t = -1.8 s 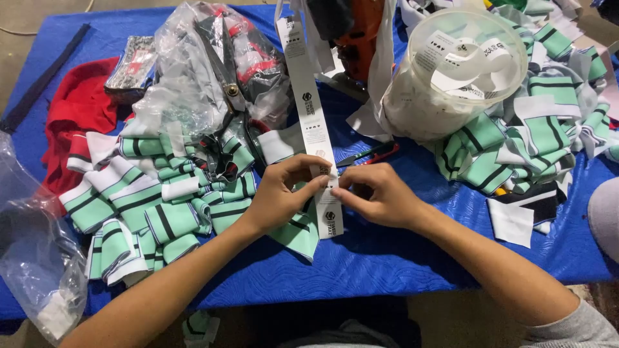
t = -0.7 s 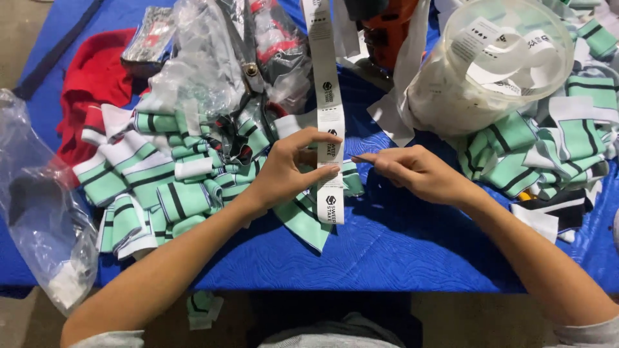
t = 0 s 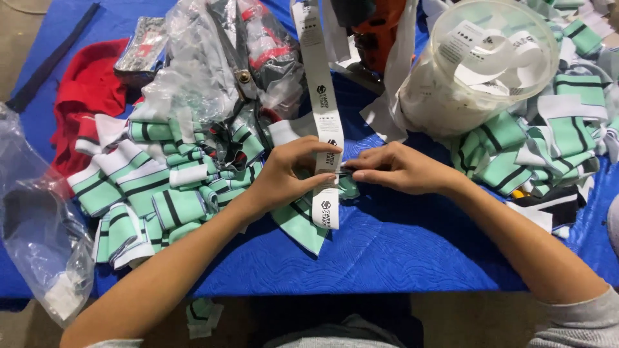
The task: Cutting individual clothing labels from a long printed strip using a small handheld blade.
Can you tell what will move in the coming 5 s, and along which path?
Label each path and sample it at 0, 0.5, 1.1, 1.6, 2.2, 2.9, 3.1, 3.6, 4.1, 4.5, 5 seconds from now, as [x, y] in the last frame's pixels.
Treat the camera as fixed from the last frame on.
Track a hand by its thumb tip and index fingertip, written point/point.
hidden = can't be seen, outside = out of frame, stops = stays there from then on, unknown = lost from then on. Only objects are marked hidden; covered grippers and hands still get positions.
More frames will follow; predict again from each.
right hand: [356, 175]/[343, 170] [356, 175]/[343, 170] [354, 174]/[339, 168] [353, 174]/[337, 167] [349, 172]/[334, 167] [346, 172]/[336, 178] [347, 173]/[343, 183] [344, 173]/[351, 190] [344, 172]/[360, 190] [342, 173]/[353, 190] [343, 173]/[347, 188]

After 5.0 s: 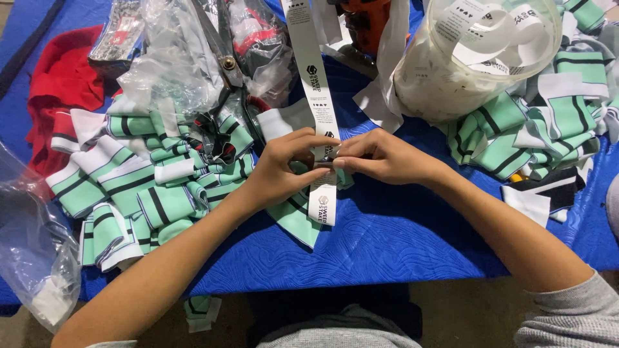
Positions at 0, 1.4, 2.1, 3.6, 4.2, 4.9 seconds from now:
long white printed label strip: [318, 95] [305, 59] [307, 75] [309, 97] [310, 102] [311, 104]
red and black thread snips: [331, 161] [376, 135] stops
cut length of white printed labels: hidden [321, 161] [533, 47] [495, 49] stops
left hand: [331, 171]/[341, 139] [321, 151]/[318, 114] [324, 152]/[325, 128] [346, 211]/[340, 180] [324, 150]/[325, 132] [323, 158]/[321, 121]
right hand: [336, 162]/[341, 178] [332, 179]/[338, 159] [515, 31]/[537, 25] [339, 161]/[340, 174] [325, 198]/[343, 214] [330, 184]/[334, 192]

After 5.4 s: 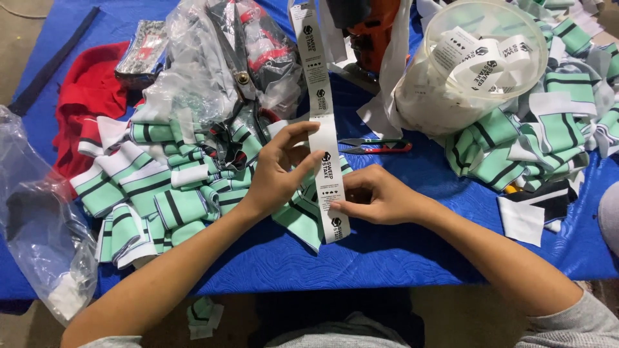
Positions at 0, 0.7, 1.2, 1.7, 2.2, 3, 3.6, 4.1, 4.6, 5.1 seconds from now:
long white printed label strip: [322, 118] [325, 132] [315, 123] [327, 134] [332, 129] [324, 125] [323, 129] [321, 127] [321, 124] [311, 125]
left hand: [323, 155]/[319, 125] [330, 165]/[325, 130] [311, 140]/[304, 111] [331, 165]/[314, 115] [333, 170]/[324, 122] [324, 153]/[316, 117] [326, 154]/[321, 125] [327, 163]/[327, 140] [327, 158]/[327, 141] [316, 147]/[312, 118]
right hand: [328, 206]/[332, 209] [339, 190]/[346, 202] [326, 233]/[351, 235] [345, 162]/[345, 175] [340, 168]/[347, 180] [334, 189]/[349, 201] [336, 179]/[344, 192] [331, 185]/[341, 198] [331, 189]/[341, 199] [369, 155]/[372, 142]

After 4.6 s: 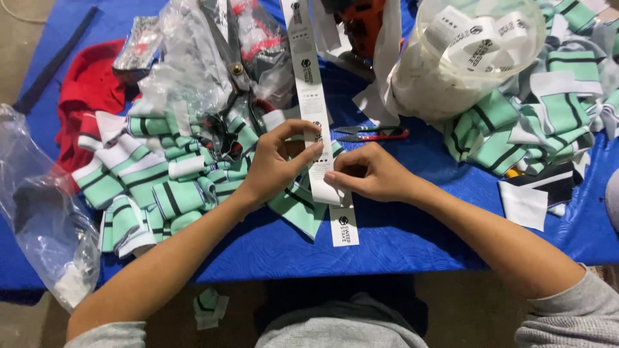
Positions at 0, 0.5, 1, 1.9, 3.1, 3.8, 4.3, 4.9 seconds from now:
long white printed label strip: [313, 111] [303, 112] [317, 111] [321, 108] stops
red and black thread snips: [373, 132] [363, 134] [372, 120] [350, 148] [339, 146] stops
left hand: [320, 146]/[320, 128] [309, 134]/[304, 105] [315, 139]/[320, 123] [327, 155]/[329, 122] [329, 161]/[333, 125] stops
right hand: [326, 176]/[336, 186] [364, 142]/[366, 128] [377, 121]/[380, 115] [359, 149]/[345, 144] [352, 145]/[335, 139] [351, 143]/[334, 137] [351, 144]/[335, 140] [349, 144]/[335, 142]

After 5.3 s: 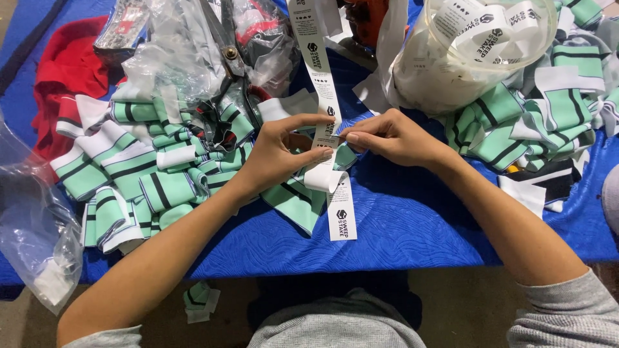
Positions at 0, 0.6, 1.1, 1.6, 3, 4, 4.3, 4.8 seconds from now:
long white printed label strip: [326, 95] [324, 95] [324, 96] [324, 97] [324, 98] [321, 99] [320, 95] [307, 62]
left hand: [329, 154]/[334, 116] [330, 153]/[335, 114] [330, 154]/[335, 116] [330, 155]/[335, 118] [329, 154]/[335, 117] [328, 155]/[334, 112] [330, 156]/[336, 113] [323, 137]/[322, 96]
right hand: [348, 136]/[334, 138] [347, 137]/[333, 142] [346, 137]/[333, 140] [345, 137]/[337, 149] [337, 135]/[356, 155] stops

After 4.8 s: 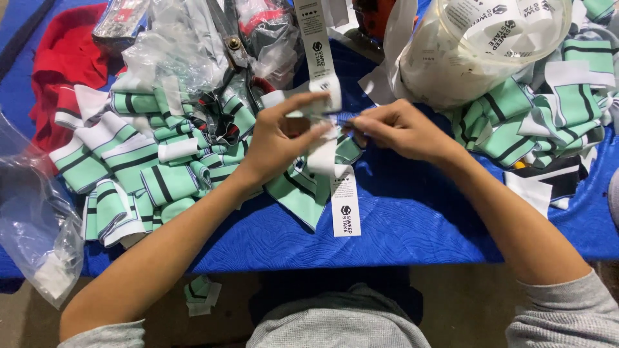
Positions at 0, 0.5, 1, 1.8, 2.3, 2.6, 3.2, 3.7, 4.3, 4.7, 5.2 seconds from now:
long white printed label strip: [318, 53] [311, 42] [326, 46] stops
red and black thread snips: [346, 124] [391, 103] stops
cut length of white printed labels: [339, 179] [346, 181] [357, 153] [341, 94] [331, 64] [331, 62] [336, 123] [331, 89] [324, 192] [329, 183] [327, 151]
left hand: [329, 132]/[329, 90] [298, 107]/[311, 88] [340, 150]/[336, 131] [304, 108]/[296, 87] [268, 73]/[249, 51] [259, 67]/[252, 50] [322, 121]/[321, 107] [257, 79]/[266, 69] [339, 164]/[339, 169] [348, 177]/[351, 159] [331, 142]/[331, 134]
right hand: [354, 123]/[364, 152] [336, 159]/[341, 135] [371, 123]/[353, 103] [382, 102]/[390, 99] [402, 73]/[392, 80] [405, 72]/[393, 77] [347, 124]/[352, 130] [404, 88]/[388, 83] [348, 183]/[345, 173] [336, 172]/[343, 154] [344, 163]/[337, 144]

